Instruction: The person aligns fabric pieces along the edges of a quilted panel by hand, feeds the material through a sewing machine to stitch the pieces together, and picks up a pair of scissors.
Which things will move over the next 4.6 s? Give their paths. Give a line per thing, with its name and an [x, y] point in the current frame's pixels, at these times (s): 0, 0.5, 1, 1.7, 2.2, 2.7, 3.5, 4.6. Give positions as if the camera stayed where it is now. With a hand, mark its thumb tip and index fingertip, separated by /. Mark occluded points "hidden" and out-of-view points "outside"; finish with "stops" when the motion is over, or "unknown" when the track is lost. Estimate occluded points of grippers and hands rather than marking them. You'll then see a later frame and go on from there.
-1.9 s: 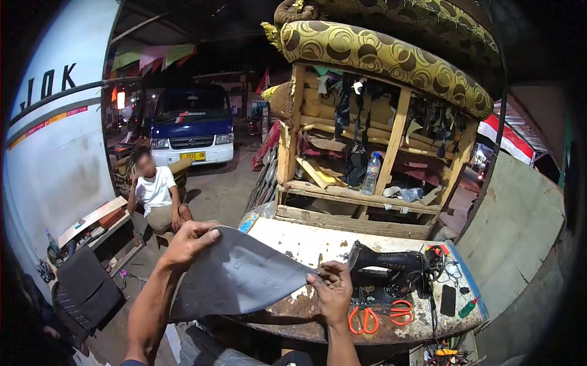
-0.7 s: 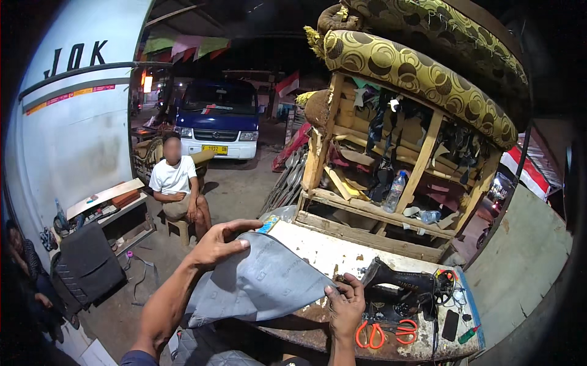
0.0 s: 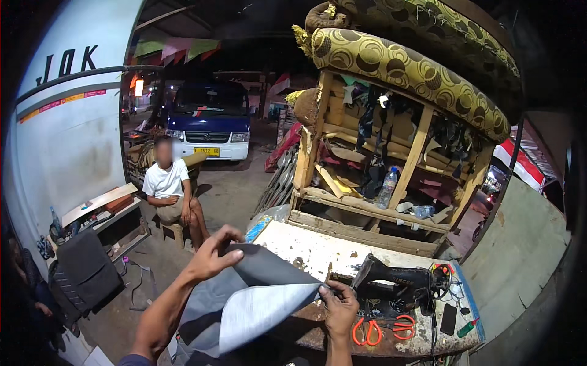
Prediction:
plain gray vinyl fabric piece: [240, 297] [232, 303] [239, 296] [239, 295] [238, 295] [269, 308] [336, 276] [336, 276]
dark quilted panel with gray edging: [202, 357] [202, 357] [202, 357] [202, 357] [202, 357] [202, 357] outside [293, 356]
orange-handled scissors: [368, 323] [368, 323] [368, 323] [313, 346] [351, 339] [391, 319] stops
left hand: [241, 256]/[240, 240] [224, 284]/[218, 263] [277, 322]/[277, 317] [291, 332]/[292, 328] [301, 325]/[300, 320] [264, 296]/[266, 286] outside [238, 338]/[231, 336]
right hand: [320, 289]/[327, 283] [286, 289]/[298, 270] [330, 321]/[340, 307] [306, 365]/[326, 345] [347, 345]/[360, 336] [339, 362]/[345, 358] outside outside/[324, 345]

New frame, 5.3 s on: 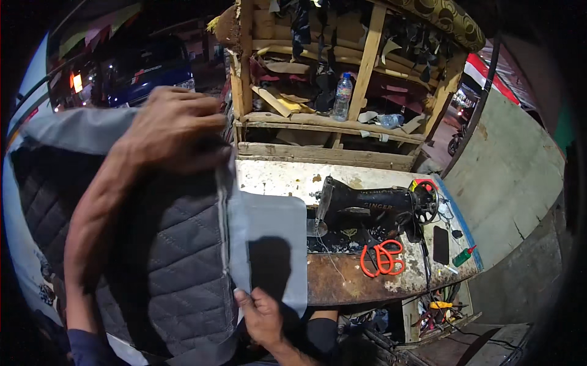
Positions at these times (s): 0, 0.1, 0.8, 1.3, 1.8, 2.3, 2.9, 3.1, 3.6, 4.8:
dark quilted panel with gray edging: [142, 242] [166, 224] [216, 253] [219, 248] [221, 249] [217, 248] [221, 252] [221, 252] [220, 254] [219, 260]
left hand: [217, 151]/[206, 131] [265, 176]/[272, 163] [282, 266]/[295, 259] [285, 256]/[295, 250] [284, 257]/[296, 251] [289, 220]/[297, 215] [291, 220]/[297, 213] [292, 221]/[297, 212] [292, 222]/[292, 213] [294, 223]/[292, 215]
right hand: [233, 292]/[240, 306] [263, 274]/[264, 280] [293, 285]/[297, 271] [297, 279]/[296, 269] [297, 282]/[297, 267] [296, 270]/[294, 262] [296, 271]/[294, 259] [296, 266]/[295, 251] [297, 250]/[298, 245] [299, 272]/[300, 242]

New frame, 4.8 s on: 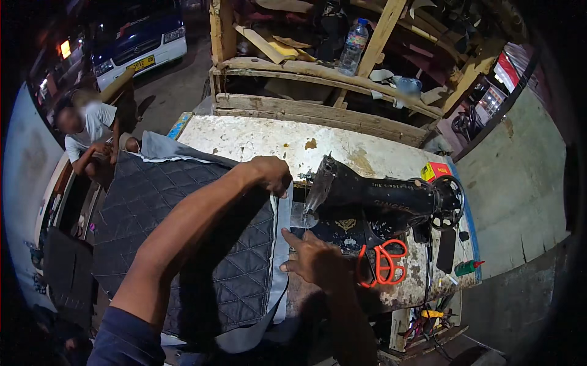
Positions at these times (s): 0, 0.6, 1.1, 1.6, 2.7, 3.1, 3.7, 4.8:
dark quilted panel with gray edging: [188, 245] [186, 242] [172, 256] [168, 254] [171, 244] [169, 238] [170, 241] [177, 246]
left hand: [280, 200]/[278, 189] [280, 205]/[286, 193] [272, 251]/[279, 242] [250, 229]/[264, 214] [287, 240]/[278, 229] [291, 241]/[277, 229] [287, 239]/[279, 229] [285, 224]/[282, 221]
right hand: [281, 269]/[284, 230] [279, 255]/[285, 241] [257, 297]/[261, 284] [266, 287]/[268, 282] [263, 289]/[268, 283] [262, 293]/[266, 280] [265, 282]/[268, 273] [273, 267]/[284, 250]

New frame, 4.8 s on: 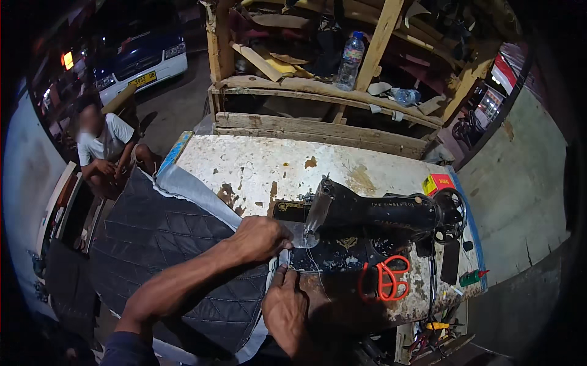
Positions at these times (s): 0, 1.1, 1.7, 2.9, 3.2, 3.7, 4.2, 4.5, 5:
left hand: [286, 244]/[283, 241] [280, 242]/[272, 236] [267, 237]/[260, 231] [241, 226]/[231, 222] [242, 225]/[234, 223] [239, 225]/[237, 224] [241, 225]/[239, 223] [245, 225]/[239, 221] [230, 216]/[229, 211]
right hand: [275, 286]/[286, 269] [276, 279]/[282, 269] [284, 267]/[286, 249] [281, 268]/[281, 252] [281, 266]/[283, 257] [286, 252]/[289, 251] [280, 249]/[274, 240] [271, 246]/[273, 243] [265, 243]/[274, 247]

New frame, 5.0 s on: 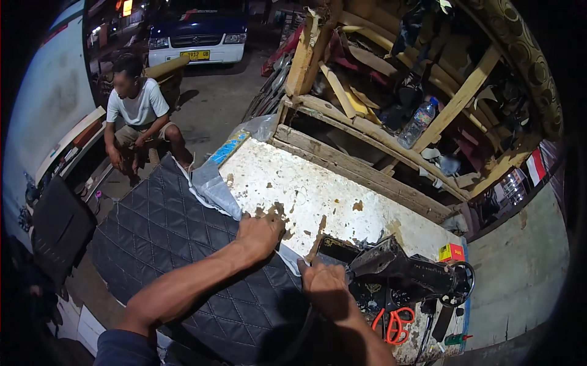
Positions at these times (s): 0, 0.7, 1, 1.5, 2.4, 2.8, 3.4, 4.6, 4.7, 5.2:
dark quilted panel with gray edging: [197, 265] [195, 269] [198, 294] [210, 307] [209, 307] [206, 307] [203, 305] [195, 306] [195, 305] [198, 301]
left hand: [273, 234]/[272, 227] [274, 243]/[277, 235] [291, 303]/[297, 294] [244, 259]/[252, 248] [225, 247]/[244, 239] [235, 247]/[234, 237] [226, 246]/[228, 238] [227, 229]/[230, 217] [224, 221]/[225, 212] [227, 218]/[224, 211]
right hand: [304, 271]/[312, 277] [309, 278]/[310, 280] [298, 309]/[303, 301] [300, 321]/[304, 321] [300, 326]/[307, 306] [304, 328]/[304, 307] [295, 325]/[296, 313] [275, 301]/[276, 297] [272, 296]/[273, 289] [258, 269]/[253, 254]

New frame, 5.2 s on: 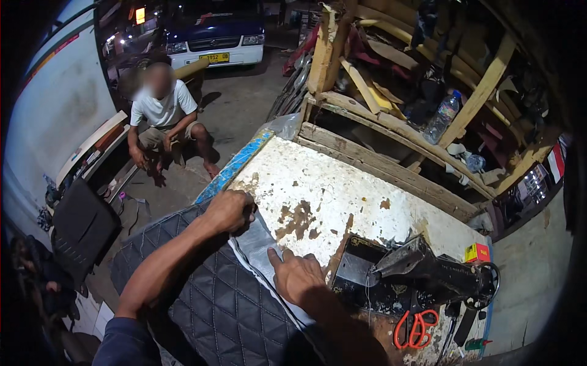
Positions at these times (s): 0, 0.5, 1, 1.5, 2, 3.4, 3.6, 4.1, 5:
dark quilted panel with gray edging: [218, 300] [214, 299] [214, 295] [215, 296] [214, 295] [213, 291] [214, 289] [214, 289] [217, 280]
left hand: [250, 217]/[247, 209] [234, 213]/[227, 199] [243, 222]/[227, 212] [236, 215]/[227, 211] [197, 215]/[189, 204] [208, 207]/[196, 203] [209, 205]/[199, 197] [211, 206]/[205, 199] [216, 207]/[208, 199]
right hand: [281, 268]/[275, 253] [275, 264]/[270, 253] [274, 264]/[269, 251] [273, 261]/[270, 254] [276, 264]/[270, 252] [270, 258]/[270, 248] [271, 259]/[271, 249] [267, 249]/[272, 248] [270, 243]/[283, 241]

